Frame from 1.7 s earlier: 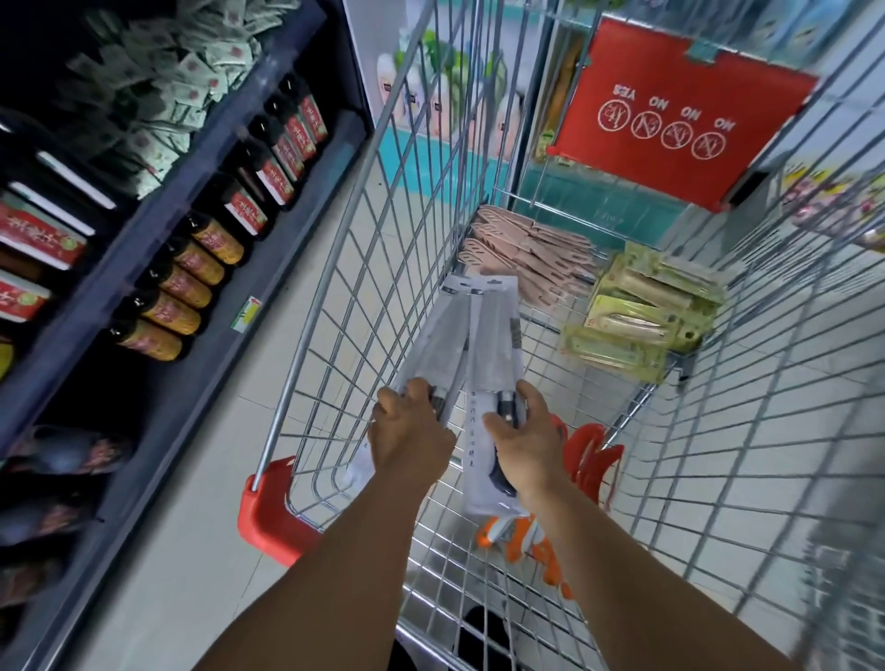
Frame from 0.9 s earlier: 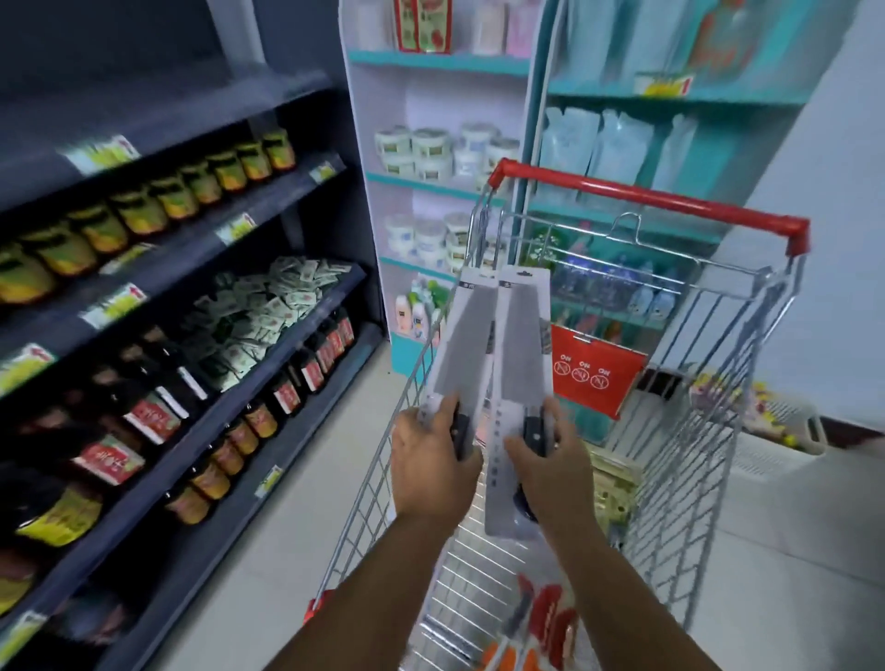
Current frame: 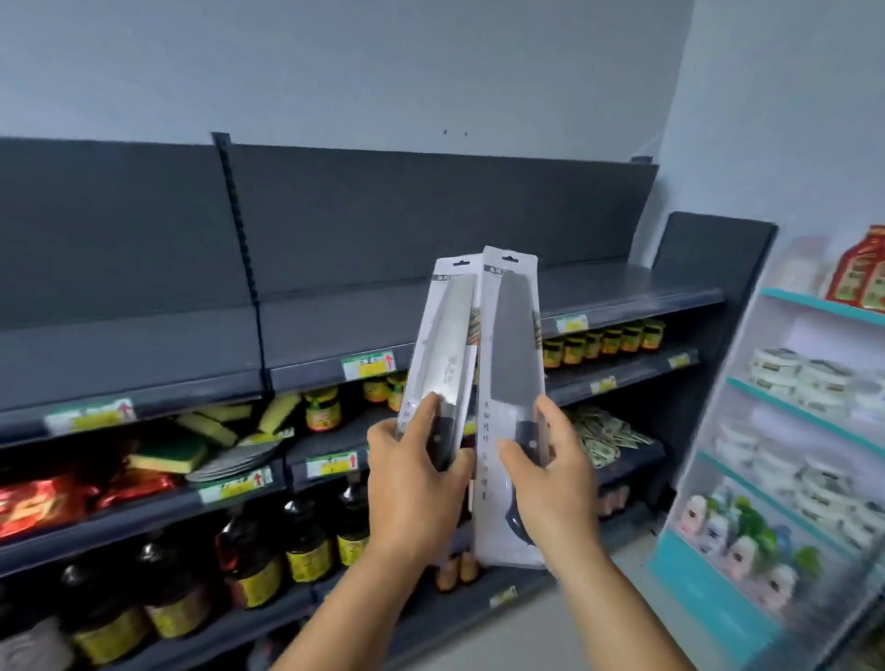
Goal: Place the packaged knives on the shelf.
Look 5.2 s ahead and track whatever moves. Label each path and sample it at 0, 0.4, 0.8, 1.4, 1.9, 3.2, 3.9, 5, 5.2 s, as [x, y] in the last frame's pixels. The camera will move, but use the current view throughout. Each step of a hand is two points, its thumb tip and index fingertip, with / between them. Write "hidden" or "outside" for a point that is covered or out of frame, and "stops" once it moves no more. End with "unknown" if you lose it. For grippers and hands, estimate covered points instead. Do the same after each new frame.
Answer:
packaged kitchen knife: [442, 374] outside outside outside outside outside hidden hidden hidden
packaged kitchen knife: [510, 401] [82, 376] outside outside outside outside hidden hidden hidden
left hand: [465, 441]/[432, 384] [110, 428]/[68, 374] outside outside outside outside [297, 652]/[315, 599] outside outside
right hand: [503, 437]/[537, 389] [156, 414]/[207, 360] outside outside outside outside [344, 660]/[394, 634] outside outside

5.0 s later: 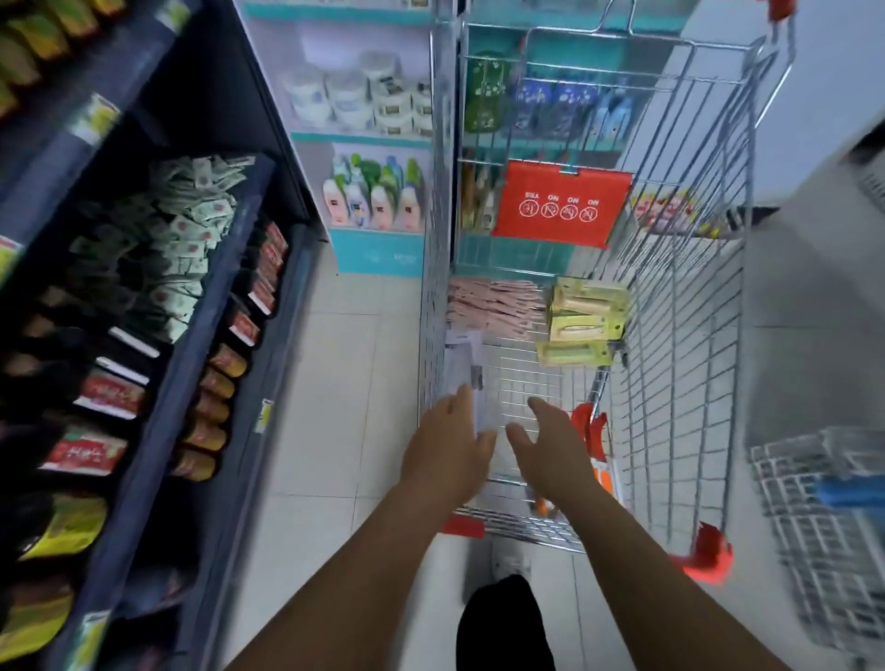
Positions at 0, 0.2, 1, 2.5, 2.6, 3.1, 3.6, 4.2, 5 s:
packaged kitchen knife: hidden hidden [460, 400] [482, 372] [485, 364] [473, 318] hidden hidden hidden
packaged kitchen knife: [466, 380] [466, 380] [485, 395] [530, 390] [534, 382] [547, 350] [182, 360] hidden hidden
left hand: [495, 420]/[473, 377] [503, 412]/[478, 378] [490, 438]/[490, 426] [497, 412]/[479, 376] [504, 408]/[480, 367] [487, 403]/[461, 328] [30, 618]/outside unknown
right hand: [507, 419]/[527, 392] [528, 399]/[539, 377] [492, 423]/[495, 427] [533, 411]/[540, 379] [539, 403]/[544, 372] [555, 392]/[571, 335] [223, 461]/[177, 314] unknown

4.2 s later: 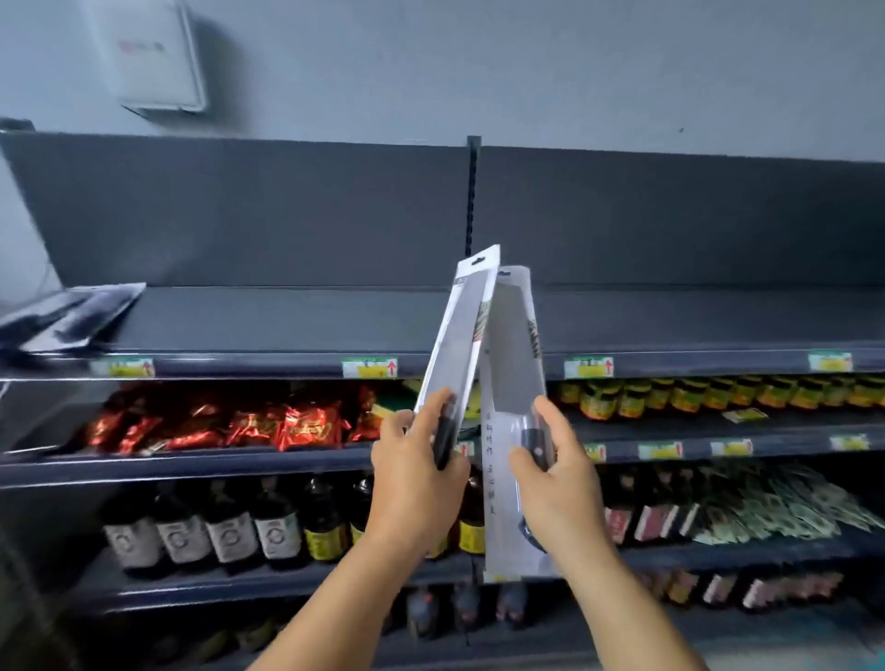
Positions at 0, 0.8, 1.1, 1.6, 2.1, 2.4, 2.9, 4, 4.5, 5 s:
packaged kitchen knife: [455, 367] [121, 296] [118, 296] [131, 310] [125, 319] stops
packaged kitchen knife: [516, 415] [211, 321] [194, 312] stops
left hand: [457, 447]/[452, 381] [128, 340]/[129, 304] [122, 327]/[130, 307] [157, 317]/[144, 321] [180, 325]/[165, 293] [239, 407]/[241, 366] [438, 616]/[450, 555] outside outside outside
right hand: [517, 444]/[537, 390] [206, 328]/[222, 304] [190, 319]/[199, 305] [194, 317]/[202, 321] [197, 323]/[220, 299] [260, 395]/[290, 363] [476, 625]/[524, 592] outside outside outside

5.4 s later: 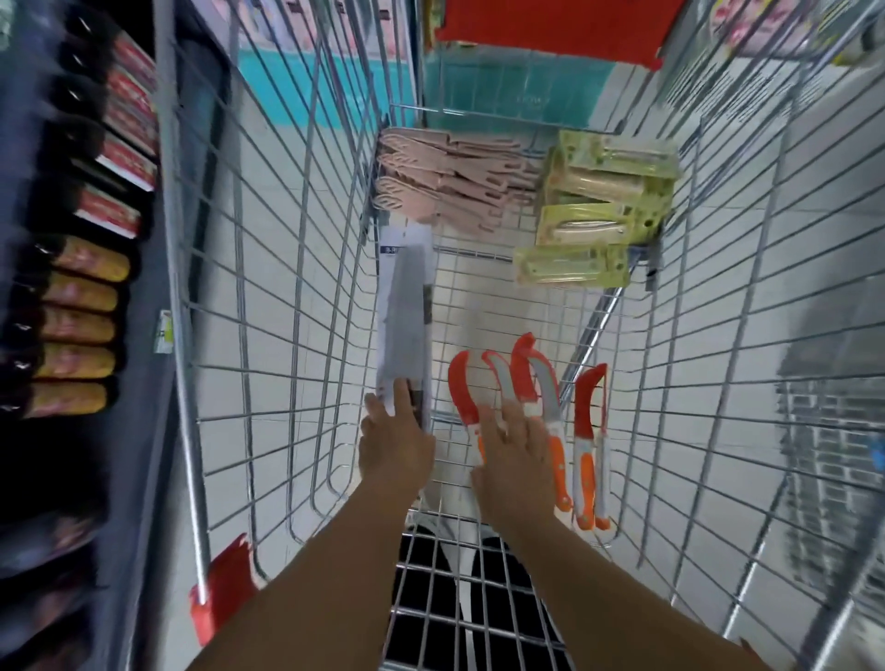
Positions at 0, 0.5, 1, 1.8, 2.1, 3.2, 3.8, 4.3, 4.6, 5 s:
packaged kitchen knife: [404, 339] [406, 334] [410, 331] [12, 154] hidden hidden hidden hidden hidden hidden
pair of orange-handled peelers: [483, 408] [499, 392] [496, 393] [442, 146] hidden hidden hidden hidden hidden hidden
left hand: [429, 432]/[397, 375] [428, 427]/[367, 356] [423, 396]/[393, 376] [231, 365]/[44, 291] unknown
right hand: [488, 453]/[493, 390] [476, 424]/[517, 378] [481, 422]/[500, 395] [380, 237]/[385, 150] unknown

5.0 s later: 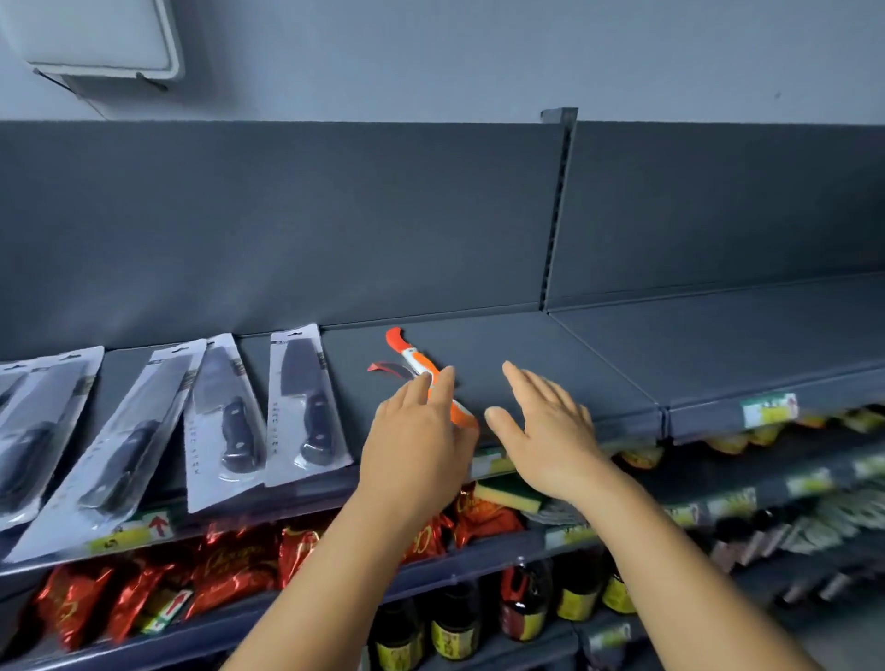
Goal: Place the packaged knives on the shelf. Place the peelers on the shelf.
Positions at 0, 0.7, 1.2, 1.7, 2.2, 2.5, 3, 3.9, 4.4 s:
left hand: [473, 411]/[452, 353] outside outside unknown
right hand: [489, 400]/[505, 353] outside outside unknown

